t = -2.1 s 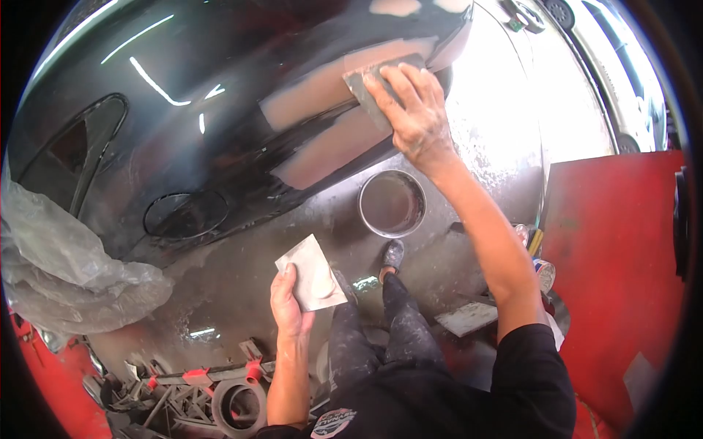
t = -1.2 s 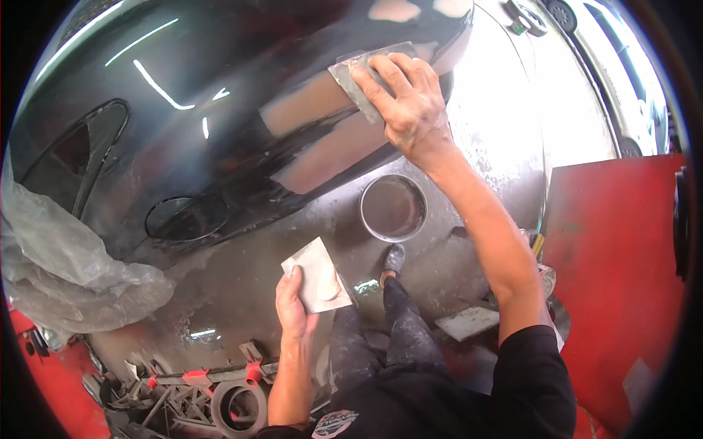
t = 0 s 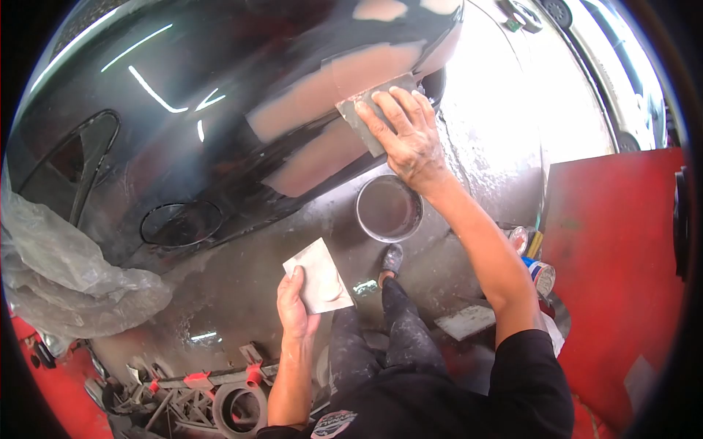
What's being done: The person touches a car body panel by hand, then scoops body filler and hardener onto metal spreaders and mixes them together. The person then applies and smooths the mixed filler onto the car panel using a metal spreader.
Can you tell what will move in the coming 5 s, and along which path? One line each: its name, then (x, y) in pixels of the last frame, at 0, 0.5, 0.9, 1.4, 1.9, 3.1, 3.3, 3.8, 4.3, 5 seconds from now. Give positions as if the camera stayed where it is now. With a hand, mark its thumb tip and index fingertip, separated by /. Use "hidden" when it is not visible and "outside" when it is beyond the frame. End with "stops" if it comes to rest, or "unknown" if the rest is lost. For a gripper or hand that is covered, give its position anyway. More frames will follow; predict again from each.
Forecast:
wide gray metal spreader: (380, 112) (395, 62) (404, 112) (352, 86) (364, 126) (344, 150) (316, 126) (313, 138) (302, 135) (322, 171)
pale metal spreader with filler blob: (317, 278) (320, 281) (324, 278) (318, 284) (315, 282) (308, 295) (306, 297) (302, 297) (298, 299) (295, 303)
left hand: (296, 269)/(310, 258) (298, 273)/(312, 262) (303, 270)/(317, 259) (296, 277)/(311, 266) (294, 274)/(308, 264) (288, 287)/(301, 276) (286, 290)/(299, 278) (282, 290)/(296, 278) (277, 292)/(291, 280) (274, 294)/(288, 283)
right hand: (383, 133)/(364, 107) (398, 82)/(381, 57) (411, 130)/(393, 106) (354, 105)/(335, 77) (366, 147)/(348, 121) (349, 168)/(327, 142) (318, 147)/(298, 119) (316, 157)/(291, 132) (304, 157)/(283, 129) (322, 188)/(304, 164)

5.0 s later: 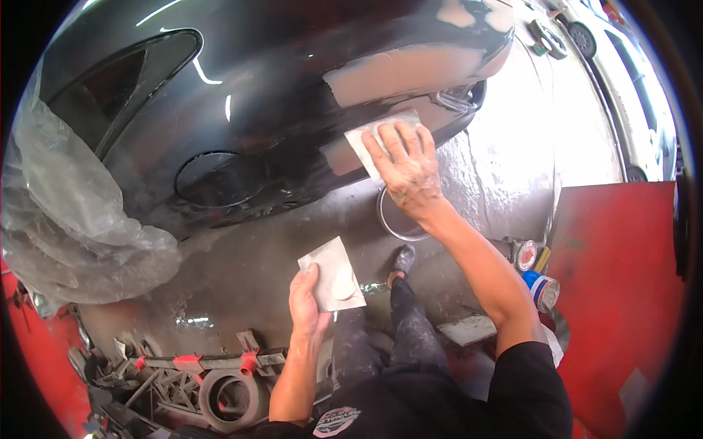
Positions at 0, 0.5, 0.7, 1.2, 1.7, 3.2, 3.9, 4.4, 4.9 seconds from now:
wide gray metal spreader: (386, 143) (403, 79) (402, 76) (412, 128) (435, 68) (416, 130) (390, 96) (428, 101) (428, 76)
pale metal spreader with filler blob: (331, 275) (336, 276) (338, 273) (343, 270) (352, 267) (349, 271) (343, 275) (343, 277) (352, 271)
left hand: (311, 264)/(326, 255) (316, 265)/(329, 256) (319, 263)/(332, 254) (324, 259)/(336, 249) (333, 254)/(345, 246) (331, 260)/(343, 250) (325, 265)/(339, 256) (325, 267)/(337, 258) (334, 258)/(346, 251)
right hand: (382, 159)/(371, 134) (400, 96)/(387, 67) (401, 91)/(386, 64) (411, 144)/(400, 117) (440, 84)/(423, 58) (415, 144)/(405, 117) (388, 112)/(374, 84) (428, 113)/(416, 88) (430, 91)/(415, 65)

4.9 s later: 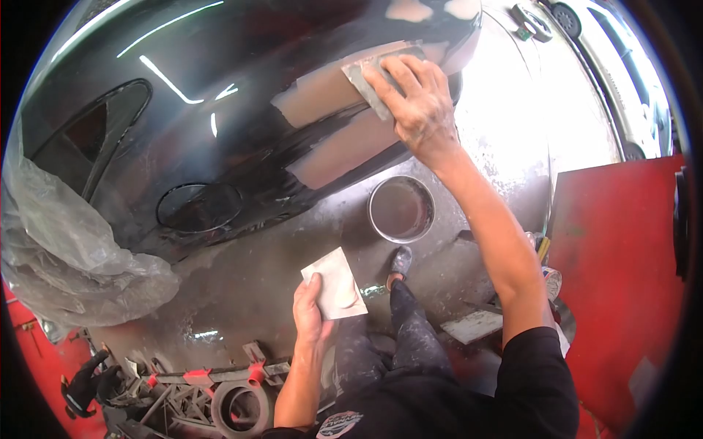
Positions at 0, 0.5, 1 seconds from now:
wide gray metal spreader: (387, 81) (423, 104) (427, 61)
pale metal spreader with filler blob: (334, 285) (339, 280) (351, 273)
left hand: (315, 274)/(327, 266) (319, 270)/(333, 261) (333, 262)/(345, 254)
right hand: (392, 97)/(370, 72) (422, 119)/(410, 94) (427, 80)/(414, 54)

